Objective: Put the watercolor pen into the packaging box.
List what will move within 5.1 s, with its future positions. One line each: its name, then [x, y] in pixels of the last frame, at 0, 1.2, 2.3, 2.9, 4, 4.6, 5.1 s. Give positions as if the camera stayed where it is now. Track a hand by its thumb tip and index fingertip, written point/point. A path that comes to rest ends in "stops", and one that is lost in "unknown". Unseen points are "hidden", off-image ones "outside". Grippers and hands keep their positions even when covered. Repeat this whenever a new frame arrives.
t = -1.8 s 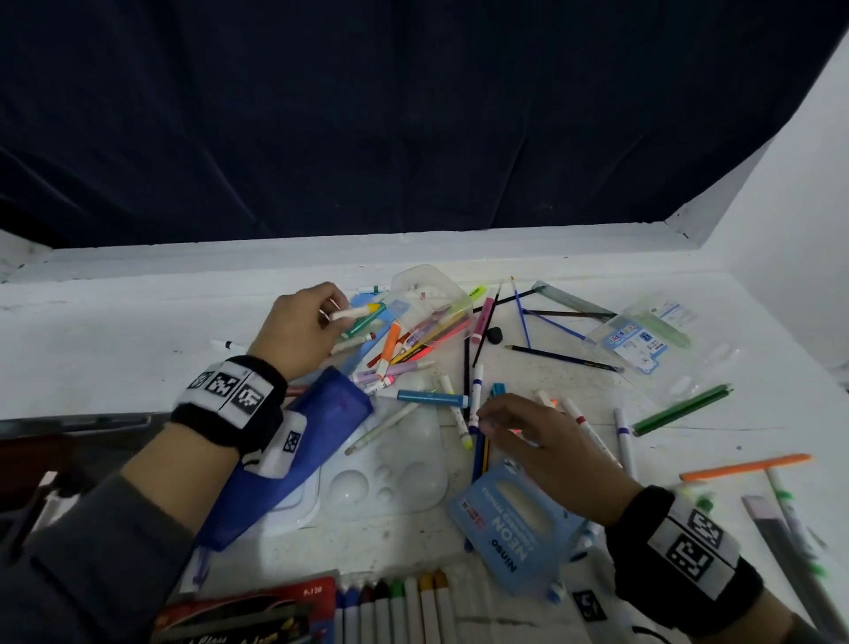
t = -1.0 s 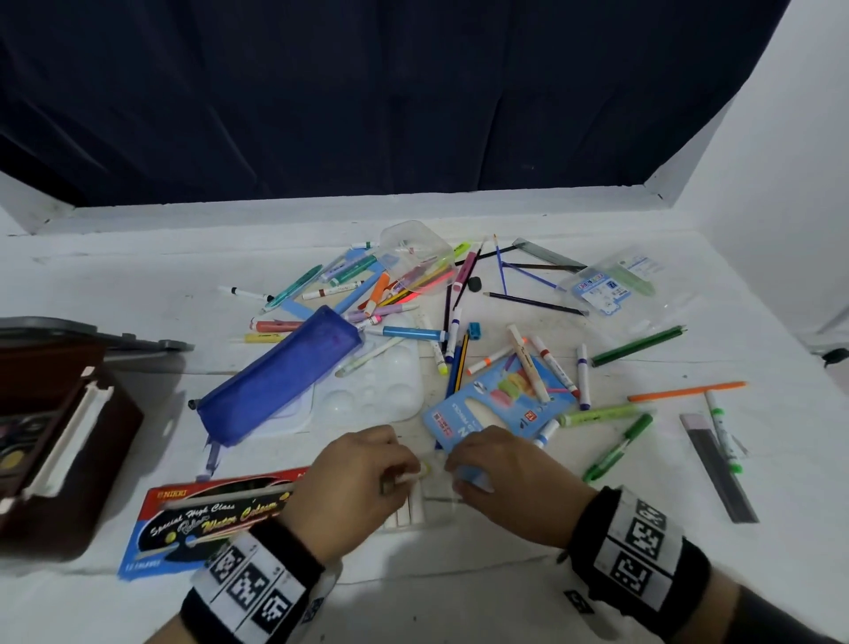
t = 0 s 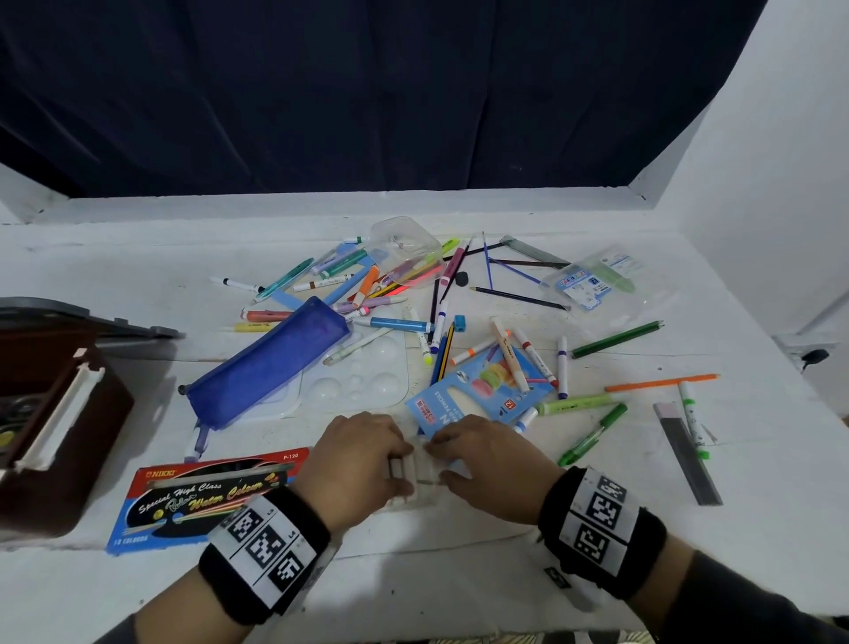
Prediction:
blue Ninso neon pencil box sleeve: [480, 390] [450, 355] [399, 335] [393, 280] [398, 305] [462, 363] [446, 392]
blue and cream inner tray of pencil box: [318, 279] [318, 279] [318, 279] [329, 271] [300, 234] [335, 348] [366, 350]
blue zip pencil pouch: [268, 363] [268, 363] [323, 324] [302, 373] stops
left hand: [421, 478]/[420, 438] [411, 452]/[408, 437] [325, 374]/[334, 363] [287, 296]/[304, 286] [283, 230]/[276, 235] [391, 385]/[406, 349] [357, 405]/[399, 318]
right hand: [435, 467]/[419, 442] [457, 383]/[419, 370] [424, 317]/[406, 292] [428, 283]/[408, 257] [436, 338]/[412, 327] [463, 409]/[451, 400] [463, 432]/[422, 364]

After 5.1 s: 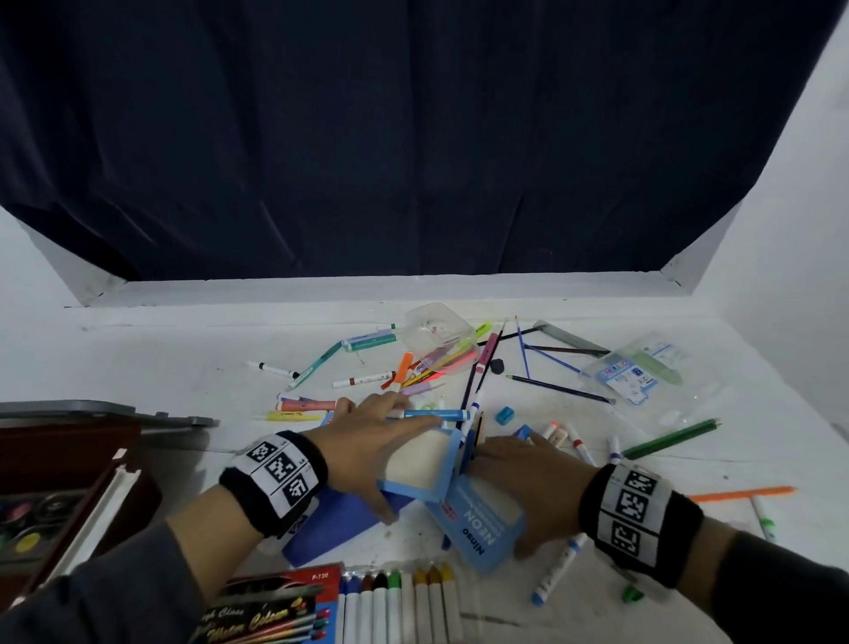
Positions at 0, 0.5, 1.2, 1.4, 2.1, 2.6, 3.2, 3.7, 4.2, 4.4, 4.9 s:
blue Ninso neon pencil box sleeve: [494, 509] [511, 468] [524, 423] [519, 458] [527, 513] [534, 580] [475, 600] [505, 587] [573, 603] [566, 594] [589, 611]
blue and cream inner tray of pencil box: [405, 451] [400, 424] [376, 425] [385, 459] [433, 485] [456, 411] [457, 458] [476, 455] [518, 466] [523, 460] [523, 472]
left hand: [394, 516]/[439, 415] [426, 476]/[427, 381] [434, 493]/[430, 373] [446, 534]/[447, 401] [463, 567]/[462, 423] [466, 470]/[447, 421] [440, 488]/[446, 468] [469, 483]/[466, 462] [518, 513]/[504, 480] [517, 515]/[505, 479] [477, 517]/[470, 487]
right hand: [511, 554]/[462, 467] [509, 525]/[479, 420] [495, 494]/[500, 369] [502, 530]/[487, 396] [496, 588]/[511, 446] [466, 572]/[499, 444] [582, 574]/[532, 531] [595, 509]/[567, 507] [609, 513]/[558, 473] [585, 505]/[556, 466] [555, 541]/[533, 491]

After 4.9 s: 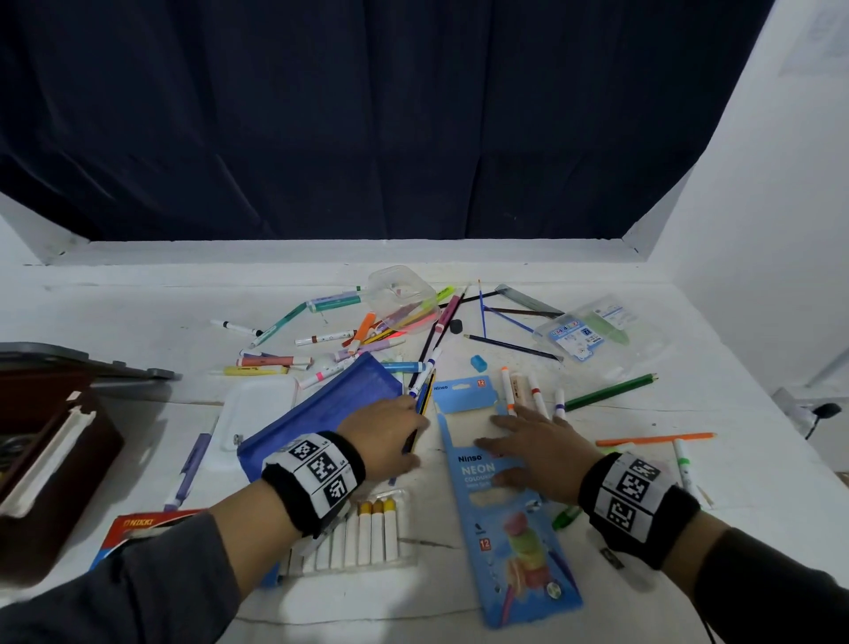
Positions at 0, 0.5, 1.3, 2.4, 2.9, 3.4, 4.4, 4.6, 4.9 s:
blue Ninso neon pencil box sleeve: [513, 534] [505, 499] stops
blue colored pencil: hidden [402, 450] [399, 431] [479, 388] [465, 405] [461, 398] [441, 400] [440, 410] [437, 413]
orange colored pencil: [655, 438] [655, 438] [655, 438] [627, 427] [606, 337] [598, 325] [482, 379] [483, 390] [484, 390]
left hand: [421, 458]/[418, 433] [411, 427]/[399, 419] [421, 405]/[403, 401] [480, 381]/[478, 376] [466, 401]/[466, 402] [463, 384]/[461, 388] [456, 401]/[440, 369] [459, 412]/[448, 385] [465, 437]/[445, 419]
right hand: [490, 477]/[475, 436] [487, 479]/[470, 434] [487, 464]/[481, 417] [643, 421]/[617, 417] [601, 358]/[584, 346] [553, 349]/[553, 362] [471, 395]/[477, 372] [474, 411]/[464, 362] [474, 412]/[473, 380]

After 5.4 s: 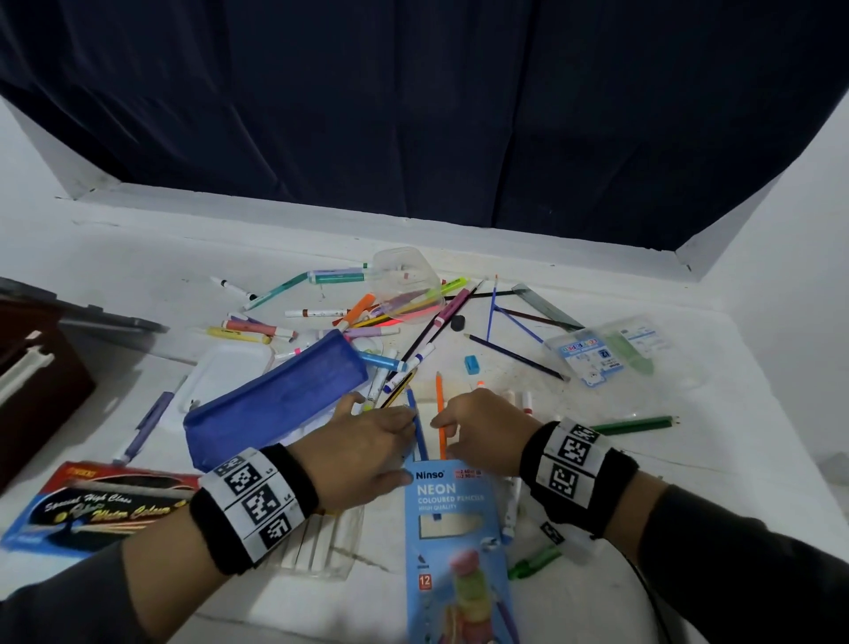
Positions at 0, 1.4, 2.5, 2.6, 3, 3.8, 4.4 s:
orange colored pencil: [440, 414] [429, 430] stops
dark purple colored pencil: [516, 357] [516, 357] [533, 363] [530, 366] [522, 344] [463, 382] [451, 379]
green colored pencil: [633, 422] [633, 422] [572, 439] [570, 440] [568, 442] [572, 458] [527, 376]
left hand: [412, 473]/[414, 436] [419, 493]/[432, 415] [498, 355]/[495, 362] [494, 357]/[497, 362] [504, 333]/[510, 333] [457, 337]/[462, 337] [450, 329]/[453, 334]
right hand: [447, 443]/[432, 417] [442, 459]/[424, 453] [617, 424]/[608, 421] [620, 425]/[605, 422] [627, 428]/[610, 429] [599, 466]/[611, 456] [539, 369]/[527, 343]

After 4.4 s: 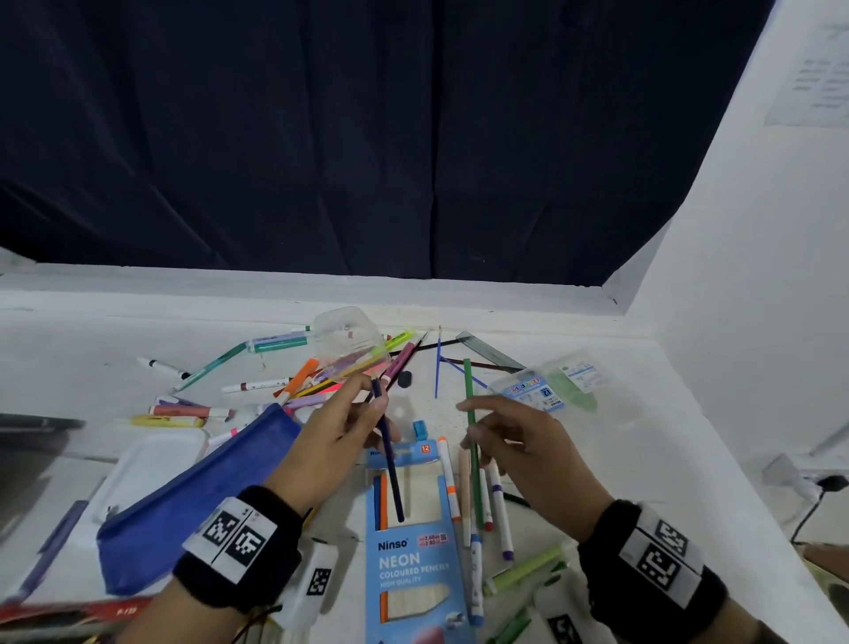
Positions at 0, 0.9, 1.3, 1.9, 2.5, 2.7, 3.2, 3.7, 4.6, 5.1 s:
dark purple colored pencil: [389, 451] [387, 470] [385, 488] [383, 501] stops
green colored pencil: [472, 432] [430, 452] [427, 456] [397, 472] [390, 498] stops
dark green colored pencil: [517, 501] [517, 501] [517, 501] [517, 501] [517, 501] [517, 501] [543, 519] [500, 474] [457, 400] [453, 402]
dark maroon colored pencil: [362, 406] [362, 406] [362, 406] [362, 406] [362, 406] [362, 406] [362, 406] [362, 406] [385, 389] [367, 363]
left hand: [384, 399]/[389, 402] [409, 458]/[378, 444] [399, 518]/[392, 461] [379, 548]/[384, 489] [381, 549]/[384, 492] [380, 550]/[390, 489] [385, 548]/[396, 488] [389, 547]/[407, 470] [381, 397]/[371, 386] [370, 355]/[365, 349]
right hand: [476, 429]/[462, 404] [412, 446]/[426, 463] [411, 455]/[427, 446] [385, 500]/[386, 456] [383, 536]/[407, 546] [435, 494]/[439, 512] [571, 502]/[565, 503] [498, 442]/[490, 423] [460, 410]/[459, 428] [455, 411]/[453, 425]

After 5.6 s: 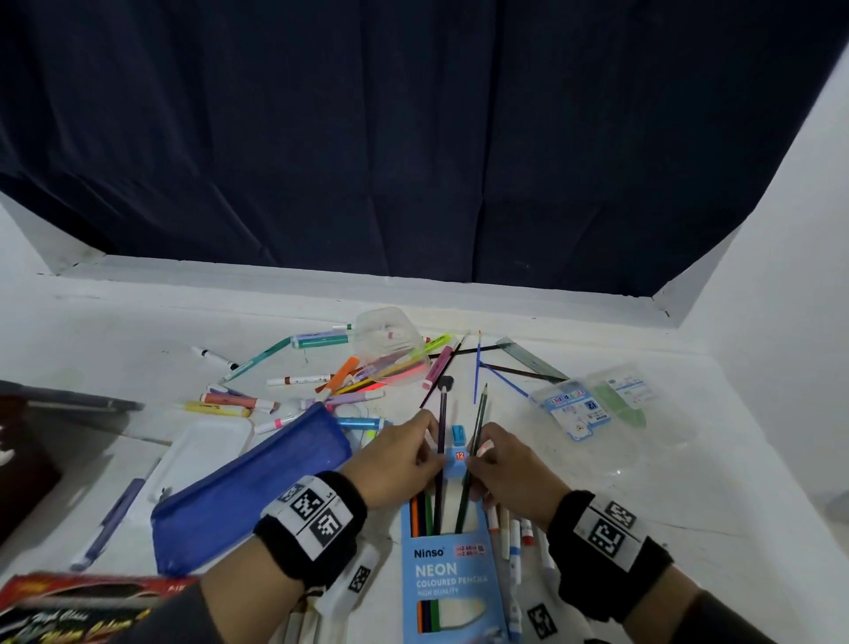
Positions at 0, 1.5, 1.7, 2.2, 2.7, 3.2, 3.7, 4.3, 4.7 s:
blue Ninso neon pencil box sleeve: [454, 594] [454, 594] [454, 594] [454, 594] [454, 594] [454, 594] [454, 594] [457, 540] [471, 550]
blue and cream inner tray of pencil box: [447, 505] [447, 505] [447, 505] [447, 505] [447, 505] [447, 505] [447, 505] [460, 427] [460, 449]
dark green colored pencil: [471, 459] [436, 475] [435, 478] [432, 496] [436, 506] hidden hidden hidden hidden
dark maroon colored pencil: [440, 458] [430, 503] [429, 505] [429, 505] [429, 505] hidden hidden hidden hidden
clear plastic case with blue label: [608, 412] [608, 412] [608, 412] [608, 412] [608, 412] [604, 406] [581, 404] [557, 388] [506, 380]
left hand: [451, 455]/[440, 443] [423, 550]/[413, 489] [419, 548]/[418, 493] [419, 552]/[420, 503] [424, 549]/[432, 487] [467, 591]/[466, 506] [445, 560]/[463, 490] [459, 483]/[474, 432] [452, 383]/[464, 334]
right hand: [467, 453]/[476, 456] [430, 495]/[437, 456] [429, 497]/[425, 458] [454, 523]/[445, 529] [551, 454]/[543, 439] [571, 479]/[580, 421] [583, 440]/[581, 413] [606, 405]/[573, 359] [609, 352]/[554, 317]

